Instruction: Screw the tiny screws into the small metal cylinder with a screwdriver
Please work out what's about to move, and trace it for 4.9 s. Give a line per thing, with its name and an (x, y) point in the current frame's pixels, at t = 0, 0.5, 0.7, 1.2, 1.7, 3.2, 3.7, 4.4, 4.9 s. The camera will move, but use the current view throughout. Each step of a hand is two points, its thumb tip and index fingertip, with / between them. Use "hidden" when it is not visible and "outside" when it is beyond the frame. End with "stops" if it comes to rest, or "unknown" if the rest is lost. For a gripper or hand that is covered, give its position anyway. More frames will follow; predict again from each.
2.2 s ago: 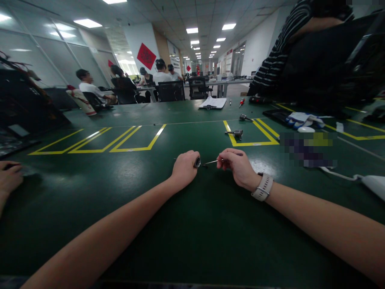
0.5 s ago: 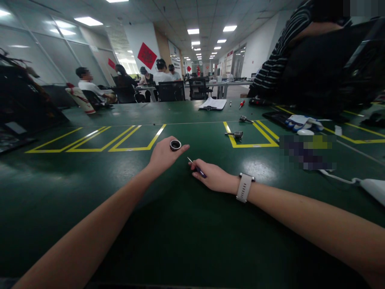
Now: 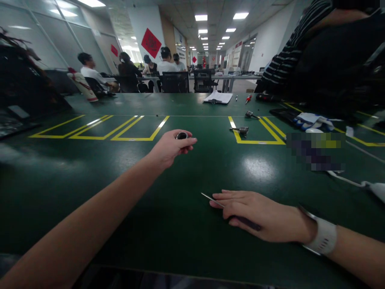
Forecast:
small metal cylinder: (182, 136) (201, 152) (204, 157) (206, 162) (211, 170) (211, 174) (211, 173) (218, 177) (216, 182)
purple-handled screwdriver: (232, 212) (245, 173) (243, 174) (246, 176) (257, 202) (247, 179) (248, 186) (255, 203) (253, 212)
tiny black screw: hidden hidden (229, 198) (228, 198) (219, 178) hidden hidden hidden hidden
tiny black screw: hidden (225, 202) (225, 202) (225, 202) (225, 202) (225, 202) (227, 202) (221, 178) hidden
left hand: (198, 141)/(193, 137) (204, 158)/(205, 146) (205, 163)/(208, 151) (208, 167)/(210, 154) (215, 177)/(215, 162) (215, 173)/(216, 166) (215, 176)/(215, 165) (222, 179)/(221, 170) (220, 181)/(224, 174)
right hand: (234, 224)/(221, 224) (240, 162)/(240, 174) (235, 162)/(240, 172) (236, 170)/(239, 181) (244, 201)/(239, 203) (239, 167)/(243, 180) (237, 183)/(240, 194) (243, 202)/(238, 202) (237, 206)/(235, 208)

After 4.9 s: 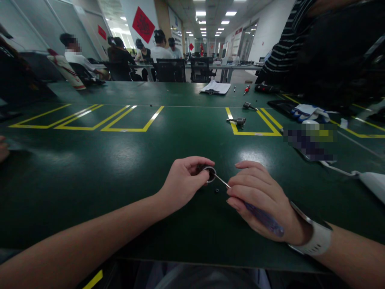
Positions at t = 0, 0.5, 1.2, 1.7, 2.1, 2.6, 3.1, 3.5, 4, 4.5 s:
small metal cylinder: (209, 173) (204, 164) (207, 159) (210, 162) (219, 174) (221, 178) (217, 171) (212, 164) (211, 164) (214, 169)
purple-handled screwdriver: (245, 204) (246, 168) (240, 171) (240, 173) (241, 174) (244, 173) (245, 176) (245, 177) (244, 194) (256, 190)
tiny black screw: (217, 190) (217, 190) (217, 190) (218, 192) (218, 191) (219, 194) (221, 197) (221, 197) (220, 196) (216, 168)
left hand: (213, 173)/(217, 165) (209, 171)/(208, 157) (208, 162)/(204, 151) (211, 166)/(208, 155) (219, 180)/(215, 163) (222, 184)/(218, 165) (217, 176)/(213, 162) (214, 166)/(210, 158) (213, 166)/(209, 157) (215, 171)/(212, 161)
right hand: (229, 198)/(227, 201) (242, 162)/(238, 173) (231, 163)/(231, 174) (232, 166)/(232, 176) (230, 169)/(232, 184) (232, 169)/(232, 181) (234, 168)/(236, 180) (234, 171)/(236, 184) (233, 195)/(237, 207) (245, 190)/(241, 193)

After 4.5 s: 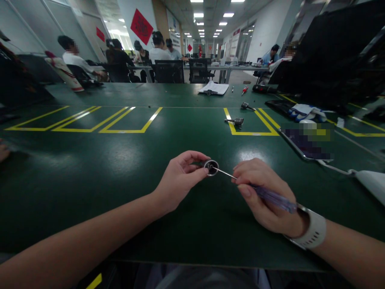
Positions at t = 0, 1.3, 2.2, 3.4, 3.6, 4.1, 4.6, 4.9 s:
small metal cylinder: (211, 168) (208, 174) (206, 172) (191, 132) (192, 136) (193, 139) stops
purple-handled screwdriver: (251, 187) (240, 206) (238, 206) (211, 129) (210, 136) (214, 134) stops
left hand: (213, 170)/(209, 161) (209, 173)/(210, 168) (207, 170)/(207, 166) (199, 134)/(194, 136) (197, 136)/(193, 138) (200, 139)/(195, 141) stops
right hand: (241, 188)/(236, 190) (226, 201)/(224, 205) (224, 202)/(223, 206) (205, 130)/(203, 132) (204, 136)/(202, 137) (210, 132)/(207, 135) stops

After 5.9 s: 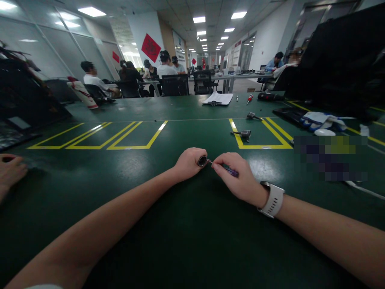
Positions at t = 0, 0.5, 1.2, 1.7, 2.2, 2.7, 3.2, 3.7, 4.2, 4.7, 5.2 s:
purple-handled screwdriver: (223, 166) (225, 160) (225, 161) (225, 164) (225, 161) (226, 162) (230, 161) (233, 160) (234, 163) (239, 158) (229, 165)
left hand: (207, 161)/(203, 163) (209, 162)/(204, 164) (211, 164)/(204, 165) (211, 165)/(205, 166) (211, 165)/(205, 166) (212, 166)/(205, 165) (212, 165)/(204, 163) (210, 164)/(205, 163) (209, 163)/(205, 161) (207, 161)/(207, 155) (211, 165)/(206, 162)
right hand: (216, 164)/(213, 170) (223, 155)/(221, 159) (222, 157)/(221, 161) (217, 162)/(216, 170) (223, 156)/(222, 159) (227, 156)/(225, 160) (230, 156)/(230, 160) (227, 157)/(227, 161) (230, 156)/(230, 162) (235, 153)/(235, 159) (221, 162)/(221, 168)

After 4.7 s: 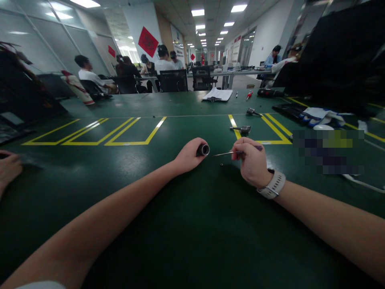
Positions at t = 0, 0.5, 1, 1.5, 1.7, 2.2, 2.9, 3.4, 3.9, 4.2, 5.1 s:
small metal cylinder: (204, 149) (203, 154) (203, 156) (205, 159) (205, 158) (204, 158) (204, 158) (204, 158) (203, 157) (204, 156) (203, 153)
purple-handled screwdriver: (238, 151) (228, 158) (227, 154) (225, 160) (227, 154) (225, 160) (228, 156) (228, 153) (232, 151) (234, 151) (230, 154)
left hand: (206, 156)/(206, 149) (210, 159)/(205, 156) (210, 159)/(205, 159) (208, 159)/(206, 161) (209, 159)/(206, 159) (208, 158)/(206, 161) (209, 159)/(206, 160) (209, 159)/(206, 159) (208, 159)/(205, 159) (208, 158)/(205, 157) (211, 158)/(206, 152)
right hand: (235, 147)/(234, 152) (221, 155)/(220, 161) (224, 149)/(225, 154) (217, 157)/(218, 165) (224, 150)/(225, 155) (217, 158)/(217, 165) (221, 153)/(221, 160) (225, 148)/(226, 152) (232, 146)/(233, 150) (233, 147)/(234, 151) (224, 149)/(225, 156)

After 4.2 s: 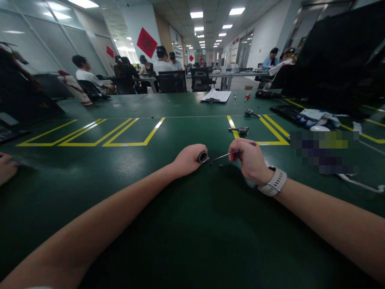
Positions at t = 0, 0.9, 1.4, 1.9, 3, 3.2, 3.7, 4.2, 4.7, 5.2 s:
purple-handled screwdriver: (232, 153) (228, 155) (228, 155) (230, 151) (229, 153) (223, 166) (229, 153) (229, 157) (229, 152) (231, 152)
right hand: (232, 148)/(233, 152) (223, 150)/(223, 157) (221, 152)/(220, 157) (223, 148)/(222, 154) (225, 150)/(225, 157) (216, 164)/(217, 170) (226, 149)/(226, 155) (222, 154)/(223, 163) (227, 148)/(226, 152) (231, 145)/(231, 148)

